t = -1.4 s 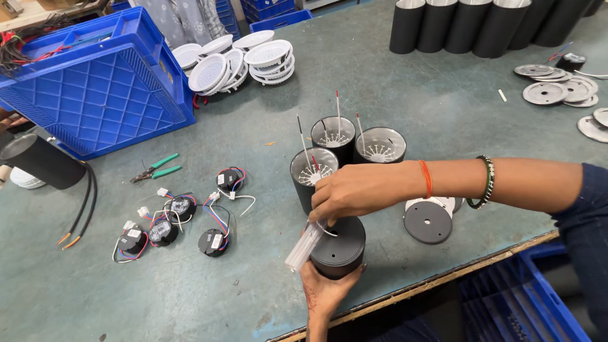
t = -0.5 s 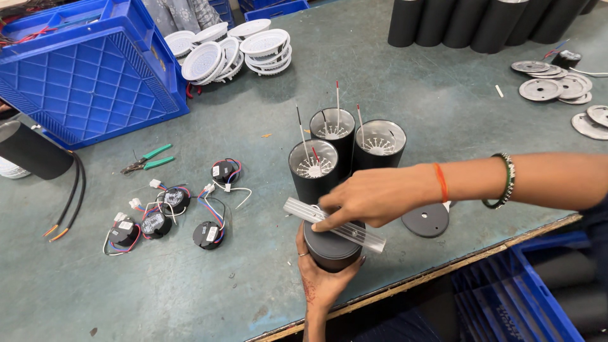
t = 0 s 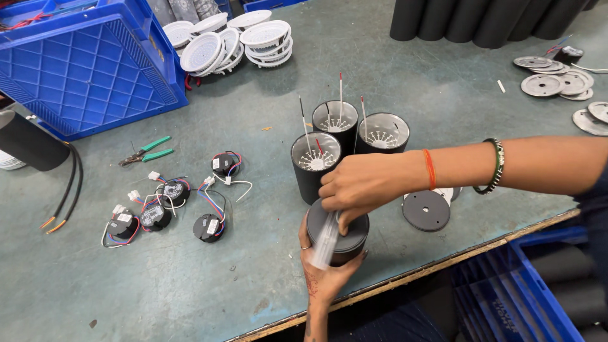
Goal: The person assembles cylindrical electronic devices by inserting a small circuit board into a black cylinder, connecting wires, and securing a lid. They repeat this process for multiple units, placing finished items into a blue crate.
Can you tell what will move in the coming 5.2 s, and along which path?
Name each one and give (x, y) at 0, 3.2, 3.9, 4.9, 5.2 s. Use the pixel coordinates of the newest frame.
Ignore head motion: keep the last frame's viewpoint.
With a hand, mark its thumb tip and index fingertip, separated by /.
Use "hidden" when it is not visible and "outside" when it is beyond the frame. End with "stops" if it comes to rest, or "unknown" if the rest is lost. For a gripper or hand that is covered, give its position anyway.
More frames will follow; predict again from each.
black cylinder housing: (337, 239) (601, 311) hidden hidden hidden
flat metal strip tool: (329, 233) (409, 163) stops
black cylinder housing: (316, 166) (316, 166) (313, 170) (330, 235) (330, 235)
round black driver module with wires: (208, 227) (208, 227) (208, 227) (212, 225) (219, 259)
right hand: (347, 233)/(344, 203) (600, 279)/outside (409, 234)/(410, 198) (321, 250)/(314, 236) (323, 246)/(314, 235)

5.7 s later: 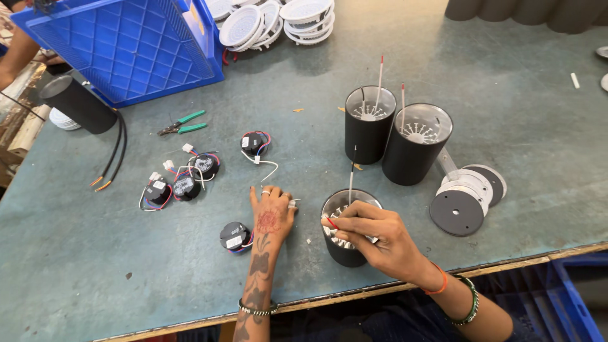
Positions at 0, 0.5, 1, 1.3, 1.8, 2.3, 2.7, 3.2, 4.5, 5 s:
round black driver module with wires: (235, 237) (251, 243) (261, 247) (267, 247) (267, 246) (268, 247) (267, 245) (264, 248) (271, 248) (274, 250)
left hand: (296, 209)/(291, 197) (304, 232)/(305, 217) (299, 235)/(308, 230) (306, 243)/(314, 236) (310, 246)/(316, 237) (316, 248)/(319, 242) (305, 245)/(308, 229) (305, 235)/(305, 221) (314, 242)/(318, 244) (276, 262)/(267, 225)
right hand: (340, 234)/(327, 217) (334, 234)/(325, 224) (329, 233)/(323, 224) (330, 239)/(324, 230) (330, 241)/(325, 230) (327, 245)/(322, 236) (347, 186)/(347, 164) (341, 231)/(335, 222) (329, 237)/(324, 228) (349, 226)/(338, 218)

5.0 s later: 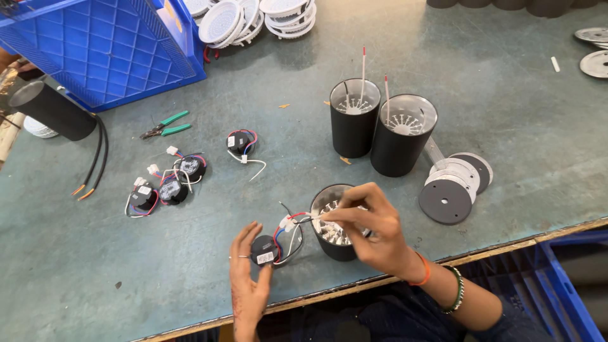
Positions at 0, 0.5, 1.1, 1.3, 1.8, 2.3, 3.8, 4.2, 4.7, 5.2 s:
round black driver module with wires: (265, 250) (283, 282) (324, 320) (331, 310) (342, 314) (387, 312) (360, 213) (347, 220) (348, 220) (346, 227)
left hand: (269, 262)/(258, 225) (279, 281)/(279, 260) outside/(335, 288) (363, 335)/(339, 282) (360, 336)/(337, 267) (347, 323)/(333, 304) (332, 201)/(326, 192) (313, 192)/(316, 192) (310, 228)/(305, 203) (304, 225)/(309, 186)
right hand: (340, 222)/(327, 215) (341, 282)/(330, 275) (349, 307)/(344, 295) (362, 287)/(361, 280) (354, 341)/(344, 285) (390, 329)/(372, 306) (368, 237)/(348, 194) (359, 229)/(330, 212) (355, 242)/(340, 227) (348, 230)/(338, 217)

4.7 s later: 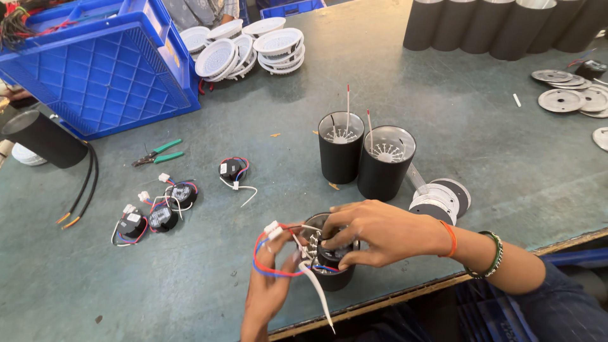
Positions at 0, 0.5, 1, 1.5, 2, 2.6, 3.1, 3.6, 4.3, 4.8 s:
left hand: (300, 253)/(295, 228) (295, 250)/(299, 211) (299, 232)/(313, 203) (305, 235)/(320, 226) (320, 232)/(309, 207) (306, 238)/(307, 230) (306, 238)/(311, 222) (308, 240)/(309, 235) (298, 287)/(309, 254) (319, 297)/(330, 282)
right hand: (344, 266)/(330, 251) (337, 254)/(328, 241) (319, 268)/(311, 263) (339, 240)/(314, 233) (329, 229)/(330, 216) (350, 226)/(328, 220) (331, 230)/(327, 228) (333, 245)/(316, 232) (330, 283)/(310, 241) (330, 278)/(310, 240)

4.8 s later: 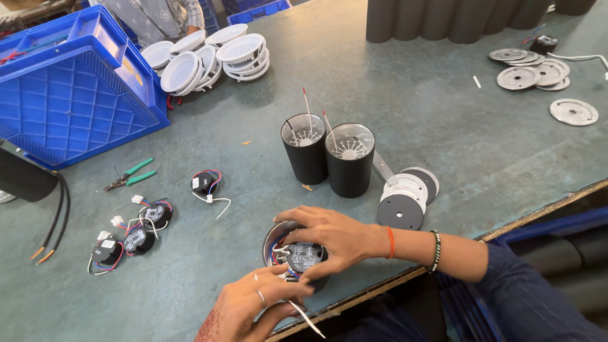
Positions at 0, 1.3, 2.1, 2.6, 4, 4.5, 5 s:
black cylinder housing: (297, 256) (297, 256) (297, 256) (297, 256) (297, 256) (276, 247) (282, 268)
dark grey round lid: (399, 215) (399, 215) (371, 213) (370, 210) (305, 241) (287, 243) (272, 267)
left hand: (293, 301)/(303, 285) (327, 235)/(329, 232) (343, 225)/(343, 222) (345, 225)/(350, 225) (291, 264)/(297, 216) (274, 237)/(263, 219) (264, 266)/(181, 232)
right hand: (306, 280)/(284, 245) (367, 218)/(365, 202) (405, 205)/(357, 186) (400, 198)/(357, 191) (311, 279)/(324, 170) (288, 286)/(291, 180) (295, 289)/(246, 264)

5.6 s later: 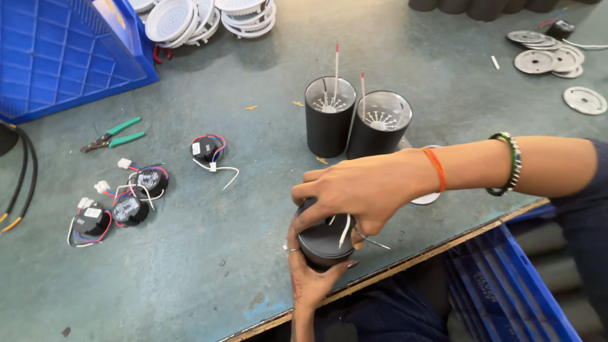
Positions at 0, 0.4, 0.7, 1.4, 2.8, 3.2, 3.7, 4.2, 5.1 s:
left hand: (356, 263)/(301, 214) (355, 260)/(305, 211) (356, 259)/(303, 211) (355, 256)/(303, 208) (363, 254)/(287, 202) (360, 246)/(272, 201) (362, 245)/(275, 201) (357, 246)/(279, 200) (363, 250)/(285, 201)
right hand: (364, 249)/(293, 236) (346, 262)/(314, 197) (365, 255)/(321, 202) (370, 237)/(304, 201) (357, 251)/(315, 197) (361, 238)/(298, 212) (360, 241)/(321, 200) (365, 235)/(307, 206) (370, 231)/(304, 229)

